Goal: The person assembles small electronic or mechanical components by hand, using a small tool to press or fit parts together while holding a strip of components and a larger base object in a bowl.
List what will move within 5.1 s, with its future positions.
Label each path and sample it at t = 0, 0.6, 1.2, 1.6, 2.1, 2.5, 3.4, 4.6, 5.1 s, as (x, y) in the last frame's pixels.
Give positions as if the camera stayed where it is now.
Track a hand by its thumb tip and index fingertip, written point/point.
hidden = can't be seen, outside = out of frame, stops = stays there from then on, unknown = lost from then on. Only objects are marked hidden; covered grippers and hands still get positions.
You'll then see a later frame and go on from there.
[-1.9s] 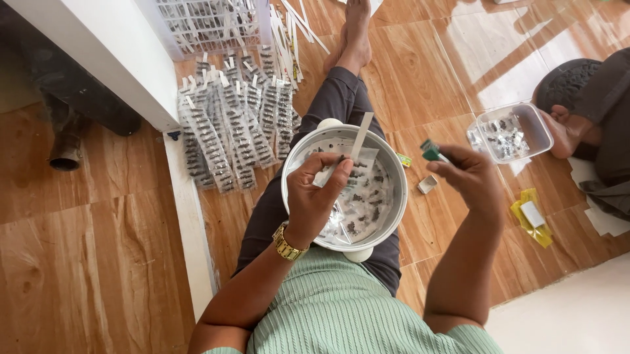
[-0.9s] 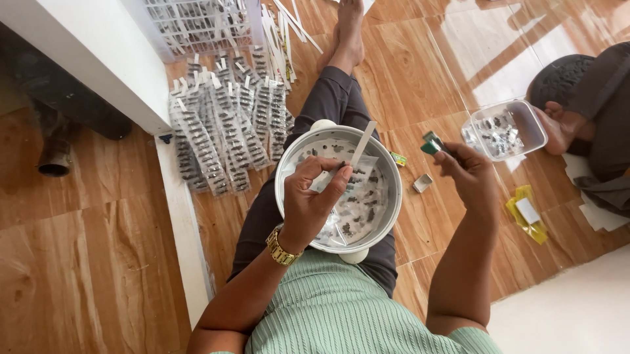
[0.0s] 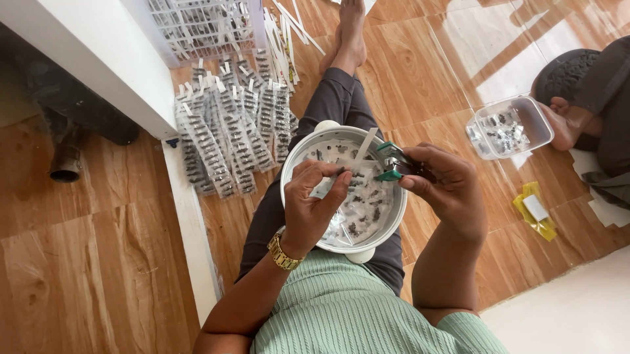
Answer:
green stapler: (399, 164) (379, 180) (374, 184) (372, 182) (374, 181) (361, 161) (394, 148) (362, 152) (369, 146)
strip of clear sachets with white tab: (351, 175) (351, 181) (344, 188) (343, 186) (344, 185) (352, 168) (325, 165) (326, 158) (328, 156)
left hand: (348, 175)/(348, 171) (353, 182)/(356, 177) (355, 189)/(355, 183) (362, 186)/(359, 182) (371, 198)/(357, 153) (360, 177)/(335, 131) (318, 145)/(322, 146) (314, 193)/(306, 154) (319, 189)/(313, 156)
right hand: (393, 178)/(393, 160) (377, 190)/(374, 172) (376, 192)/(373, 173) (374, 188)/(371, 171) (380, 187)/(373, 170) (364, 163)/(359, 157) (357, 167)/(360, 152) (334, 152)/(343, 159) (335, 150)/(345, 151)

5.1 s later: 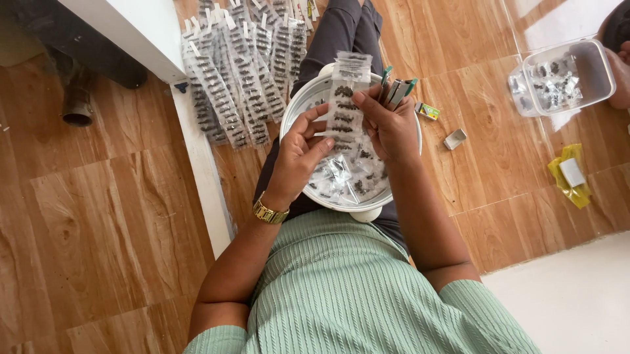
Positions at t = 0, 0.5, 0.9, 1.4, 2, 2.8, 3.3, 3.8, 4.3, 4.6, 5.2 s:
green stapler: (396, 92) (399, 92) (392, 101) (388, 108) (374, 130) (406, 111) (399, 128) (390, 133) (385, 139) (409, 128) (401, 123)
strip of clear sachets with white tab: (346, 103) (343, 101) (340, 105) (345, 111) (338, 109) (349, 109) (342, 104) (333, 97) (332, 98) (340, 104) (343, 111)
left hand: (334, 141)/(330, 103) (330, 137)/(326, 106) (327, 140)/(323, 110) (340, 151)/(334, 111) (332, 128)/(337, 105) (334, 147)/(341, 122) (331, 131)/(342, 103) (337, 134)/(344, 101) (329, 128)/(338, 109) (329, 135)/(343, 124) (332, 140)/(347, 132)
right hand: (355, 96)/(367, 98) (356, 101)/(366, 95) (342, 125)/(360, 113) (340, 129)/(368, 133) (339, 145)/(354, 146) (365, 122)/(365, 117) (353, 135)/(363, 133) (350, 138)/(360, 138) (351, 147)/(356, 139) (366, 142)/(363, 112) (357, 135)/(362, 122)

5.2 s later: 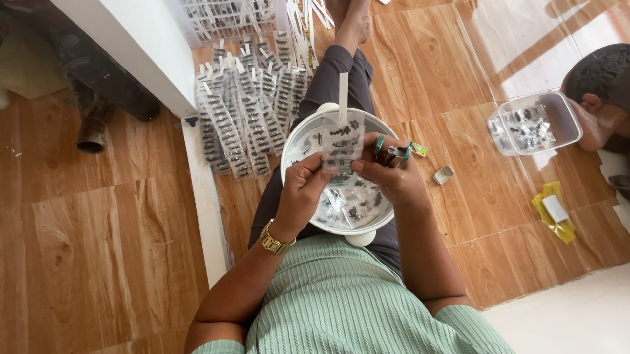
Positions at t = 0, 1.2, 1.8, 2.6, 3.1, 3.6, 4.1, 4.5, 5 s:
green stapler: (392, 152) (394, 146) (398, 156) (372, 155) (401, 154) (401, 156) (414, 155) (420, 161) (429, 159)
strip of clear sachets with white tab: (342, 142) (351, 146) (340, 160) (316, 169) (336, 155) (361, 158) (350, 153) (355, 158) (358, 156)
left hand: (332, 165)/(345, 159) (343, 178)/(350, 156) (331, 150)/(340, 152) (310, 157)/(301, 133) (346, 156)/(346, 145) (365, 161)/(362, 160) (359, 154)/(359, 155) (366, 163)/(364, 162) (370, 165)/(369, 155)
right hand: (354, 163)/(358, 152) (351, 155)/(364, 157) (358, 164)/(361, 149) (355, 164)/(360, 162) (370, 163)/(373, 159) (366, 169)/(370, 149) (373, 154)/(376, 148) (371, 161)/(377, 157) (379, 155)/(384, 154)

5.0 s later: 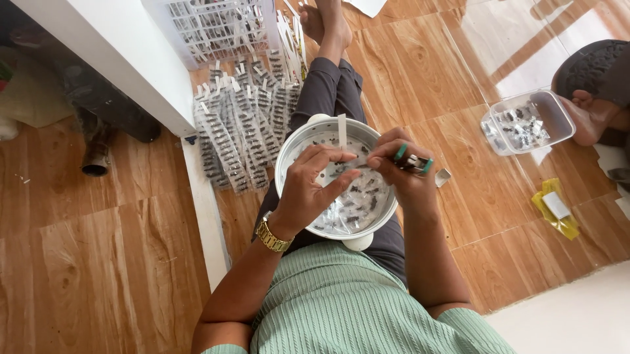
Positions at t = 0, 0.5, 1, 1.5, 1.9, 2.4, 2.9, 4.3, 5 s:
green stapler: (412, 161) (397, 151) (411, 137) (408, 139) (409, 141) (411, 142) (401, 143) (385, 141) (376, 156)
left hand: (355, 170)/(354, 161) (360, 175)/(349, 173) (361, 165)/(359, 155) (357, 154)/(361, 149) (355, 152)/(361, 150) (364, 157)/(362, 158) (354, 152)/(354, 156) (352, 154)/(350, 157) (359, 165)/(354, 162)
right hand: (365, 160)/(370, 160) (348, 158)/(359, 153) (360, 143)/(372, 138) (360, 146)/(372, 141) (360, 146)/(373, 143) (362, 146)/(374, 145) (409, 135)/(388, 122) (389, 153)/(376, 140) (369, 169)/(365, 149)

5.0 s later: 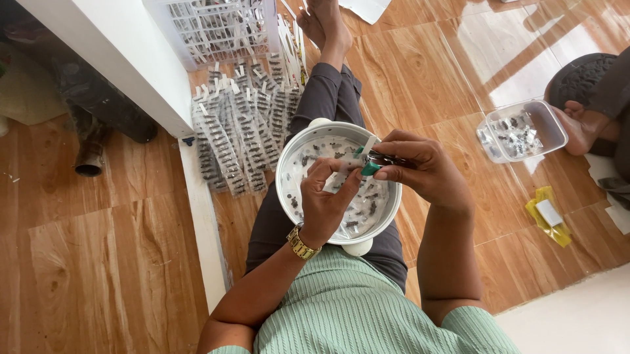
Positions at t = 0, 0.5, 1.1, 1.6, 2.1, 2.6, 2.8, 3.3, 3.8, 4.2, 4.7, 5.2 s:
green stapler: (379, 162) (376, 165) (379, 166) (371, 169) (405, 146) (432, 176) (425, 179) (432, 174) (440, 165) (467, 169) (475, 135) (480, 127)
strip of clear sachets with white tab: (350, 168) (347, 171) (347, 175) (344, 173) (285, 183) (214, 187) (219, 154) (258, 136) hidden hidden hidden hidden
round metal pot with white handles: (339, 184) (339, 184) (339, 184) (339, 184) (339, 184) (339, 184) (346, 188) (352, 178) (368, 163) (394, 152) (400, 116) (406, 113)
left hand: (362, 171)/(356, 167) (360, 172)/(356, 169) (370, 184)/(354, 151) (364, 177)/(358, 148) (280, 174)/(266, 151) (193, 174)/(202, 168) (202, 133)/(208, 132) (252, 114)/(248, 104) (301, 135)/(315, 131) (277, 131)/(280, 127) (315, 76)/(317, 68) (314, 76)/(318, 67)
right hand: (372, 175)/(368, 155) (370, 177)/(367, 156) (371, 179)/(372, 158) (367, 179)/(370, 161) (414, 154)/(398, 141) (419, 179)/(418, 177) (415, 182)/(420, 191) (411, 177)/(414, 179) (409, 169)/(422, 166) (436, 165)/(447, 162) (445, 134)/(454, 131) (454, 126)/(459, 124)

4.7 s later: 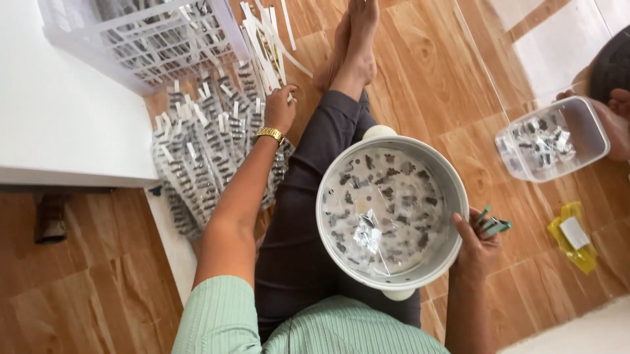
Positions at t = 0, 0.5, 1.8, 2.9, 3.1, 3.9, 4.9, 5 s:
green stapler: (491, 224) (498, 206) (499, 235) (475, 267) (454, 284) (481, 275) (396, 297) (394, 297)
round metal pot with white handles: (392, 212) (402, 193) (402, 215) (352, 262) stops
long white paper strip: hidden (280, 35) (300, 67) (422, 199) (438, 284) (351, 279) (373, 242) (365, 242)
left hand: (294, 102)/(295, 91) (295, 92)/(299, 80) (298, 110)/(295, 106) (369, 250)/(373, 247) (374, 306)/(377, 304) (260, 281)/(250, 269) (372, 289)/(375, 274) (368, 293)/(369, 273)
right hand: (452, 218)/(464, 211) (465, 199)/(472, 194) (467, 225)/(475, 219) (441, 257)/(447, 253) (418, 278)/(424, 277) (435, 270)/(445, 273) (364, 297)/(366, 295) (361, 297)/(364, 295)

